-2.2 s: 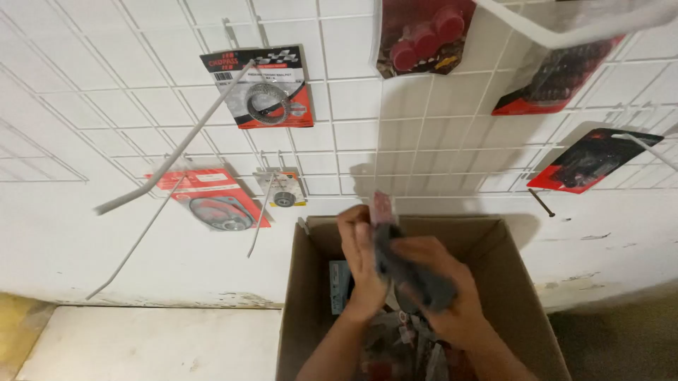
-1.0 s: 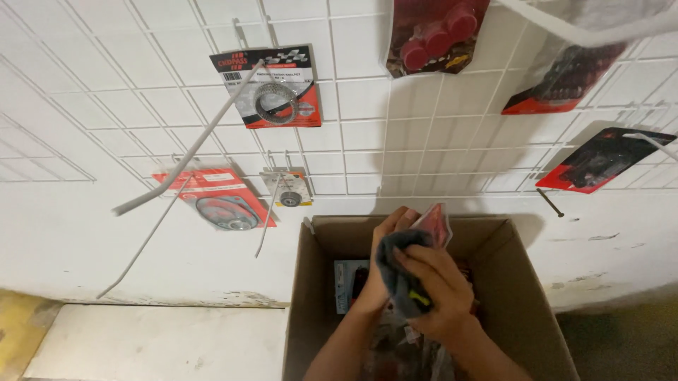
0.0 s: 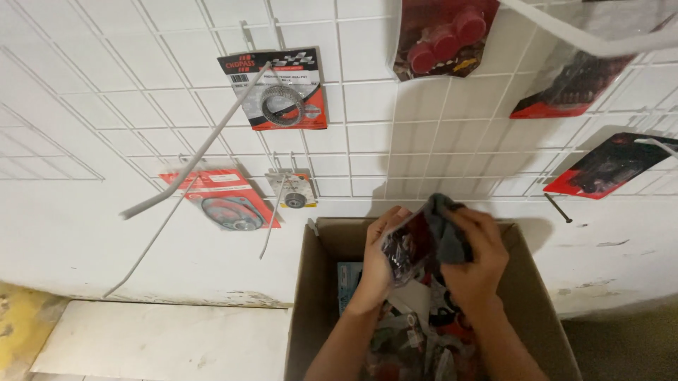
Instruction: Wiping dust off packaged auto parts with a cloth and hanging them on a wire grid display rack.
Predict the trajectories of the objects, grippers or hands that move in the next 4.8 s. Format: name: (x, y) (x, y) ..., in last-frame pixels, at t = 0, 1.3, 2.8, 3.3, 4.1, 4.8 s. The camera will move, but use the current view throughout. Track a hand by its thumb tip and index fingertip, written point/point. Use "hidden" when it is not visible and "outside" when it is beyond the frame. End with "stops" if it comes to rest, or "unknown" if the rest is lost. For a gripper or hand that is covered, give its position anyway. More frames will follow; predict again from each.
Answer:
red blister pack of small rollers: (408, 246) (390, 224) (395, 231) (404, 242) (406, 252) (405, 245)
dark gray and yellow cloth: (447, 231) (383, 279) (413, 249) (447, 228) (435, 242) (443, 231)
left hand: (399, 213)/(413, 215) (385, 231)/(381, 209) (396, 213)/(399, 221) (394, 212)/(403, 212) (412, 204)/(421, 231) (404, 206)/(410, 222)
right hand: (435, 229)/(447, 212) (397, 303)/(376, 267) (413, 270)/(415, 240) (447, 243)/(450, 214) (423, 238)/(437, 225) (439, 226)/(439, 218)

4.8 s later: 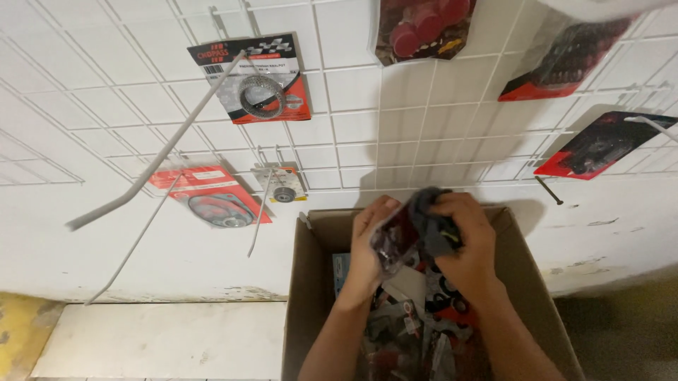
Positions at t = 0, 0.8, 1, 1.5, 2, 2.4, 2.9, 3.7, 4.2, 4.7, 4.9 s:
red blister pack of small rollers: (395, 238) (410, 214) (401, 244) (427, 219) (394, 243) (396, 241) (387, 229) (407, 210) (390, 212) (406, 200) (403, 232)
dark gray and yellow cloth: (433, 222) (404, 249) (430, 229) (407, 257) (426, 231) (429, 224) (427, 221) (454, 223) (461, 217) (417, 239) (438, 214)
left hand: (393, 198)/(400, 214) (387, 204)/(401, 203) (399, 203)/(413, 216) (410, 207)/(417, 222) (397, 197)/(405, 221) (397, 197)/(407, 214) (369, 201)/(383, 197) (388, 203)/(399, 182) (370, 208)/(368, 176) (350, 197)/(404, 172) (369, 199)/(407, 200)
right hand: (429, 217)/(429, 209) (404, 267)/(398, 239) (419, 225)/(426, 211) (390, 269)/(399, 241) (413, 235)/(426, 218) (417, 227)/(429, 211) (426, 221)/(426, 206) (432, 229)/(446, 193) (475, 205)/(479, 199) (392, 284)/(385, 253) (417, 222)/(424, 196)

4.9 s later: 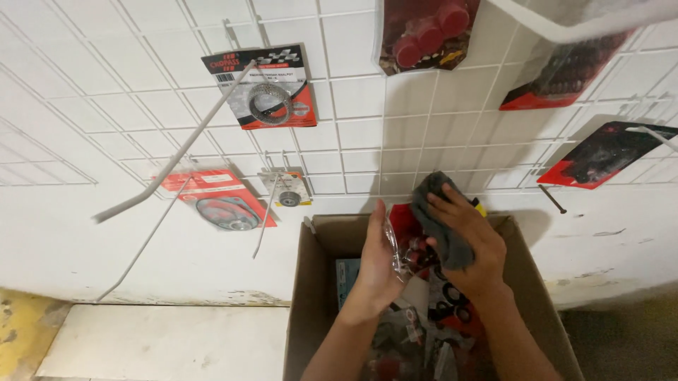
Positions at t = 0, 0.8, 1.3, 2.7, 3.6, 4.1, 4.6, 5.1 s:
red blister pack of small rollers: (407, 238) (408, 255) (411, 257) hidden (390, 210) (393, 218) (405, 238) (426, 201)
dark gray and yellow cloth: (442, 220) (439, 229) (440, 231) (432, 226) (453, 213) (488, 195) (436, 212) (404, 243)
left hand: (374, 205)/(412, 206) (391, 206)/(425, 216) (396, 216)/(421, 221) (403, 218)/(417, 215) (419, 221)/(386, 177) (354, 195)/(392, 168) (382, 198)/(428, 200) (384, 200)/(420, 204)
right hand: (421, 228)/(428, 202) (416, 238)/(423, 222) (413, 233)/(420, 217) (404, 233)/(414, 216) (441, 221)/(461, 208) (483, 197)/(500, 188) (437, 243)/(427, 207) (407, 280)/(397, 243)

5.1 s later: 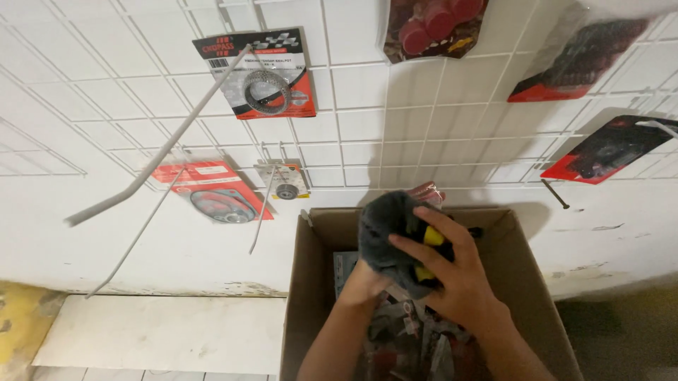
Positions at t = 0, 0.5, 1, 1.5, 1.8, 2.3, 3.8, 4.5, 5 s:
red blister pack of small rollers: (424, 198) (411, 191) (401, 235) (422, 195) (406, 238) (429, 199) (402, 209) (364, 214) (361, 214)
dark gray and yellow cloth: (400, 240) (407, 236) (436, 212) (401, 236) (435, 213) (402, 235) (393, 256) (411, 230) (402, 259)
left hand: (381, 197)/(418, 201) (369, 195)/(416, 192) (382, 199)/(415, 212) (390, 222)/(408, 204) (381, 200)/(411, 191) (388, 207)/(420, 198) (365, 188)/(424, 212) (323, 198)/(366, 170) (315, 202)/(353, 169)
right hand: (403, 277)/(394, 240) (418, 263)/(392, 229) (440, 241)/(428, 199) (397, 273)/(384, 233) (442, 232)/(423, 200) (402, 268)/(388, 231) (426, 324)/(377, 269) (416, 261)/(405, 236) (433, 300)/(388, 274)

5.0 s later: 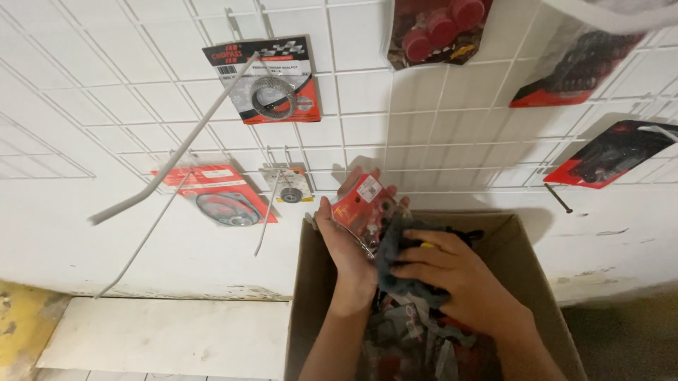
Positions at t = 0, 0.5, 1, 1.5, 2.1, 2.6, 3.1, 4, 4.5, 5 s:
red blister pack of small rollers: (369, 213) (389, 217) (400, 212) (401, 211) (386, 219) (384, 214) (372, 226) (409, 236) (413, 243) (408, 254)
dark gray and yellow cloth: (409, 258) (418, 236) (416, 258) (420, 250) (427, 227) (416, 261) (410, 265) (437, 223) (436, 227) (421, 227)
left hand: (323, 200)/(360, 168) (367, 199)/(402, 181) (383, 199)/(411, 186) (383, 196)/(414, 186) (351, 198)/(390, 177) (339, 199)/(387, 180) (331, 238)/(340, 195) (395, 204)/(425, 189) (399, 205)/(434, 191) (386, 205)/(417, 205)
right hand: (440, 299)/(395, 273) (442, 278)/(408, 231) (438, 303)/(402, 266) (440, 290)/(408, 258) (441, 270)/(417, 232) (441, 304)/(403, 271) (419, 302)/(403, 264) (455, 260)/(432, 225) (444, 266)/(429, 225) (421, 260)/(408, 229)

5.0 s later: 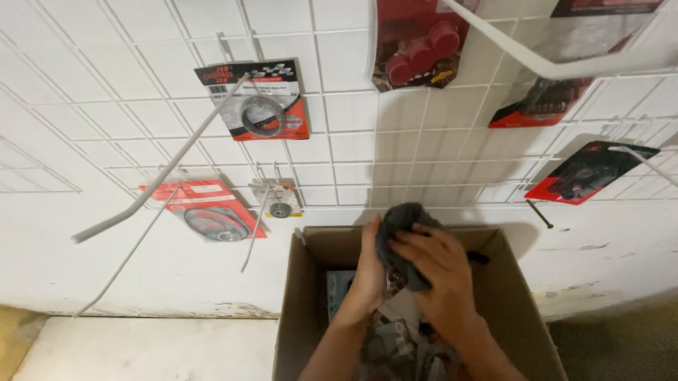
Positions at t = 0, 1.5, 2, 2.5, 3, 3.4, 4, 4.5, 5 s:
red blister pack of small rollers: (394, 270) (383, 253) (382, 248) (374, 240) (386, 246) (385, 255) (354, 231) (369, 240) (373, 226)
dark gray and yellow cloth: (406, 243) (415, 247) (422, 238) (419, 242) (424, 234) (412, 241) (386, 283) (412, 245) (389, 274)
left hand: (372, 221)/(403, 221) (375, 211)/(405, 221) (353, 211)/(399, 206) (343, 212)/(378, 193) (356, 217)/(392, 198) (374, 220)/(404, 207) (305, 226)/(342, 194) (333, 227)/(358, 200) (351, 220)/(370, 198)
right hand: (407, 276)/(393, 245) (415, 285)/(398, 261) (435, 279)/(412, 240) (421, 279)/(406, 253) (429, 267)/(421, 233) (430, 279)/(406, 249) (412, 319)/(381, 297) (427, 278)/(407, 245) (389, 310)/(381, 283)

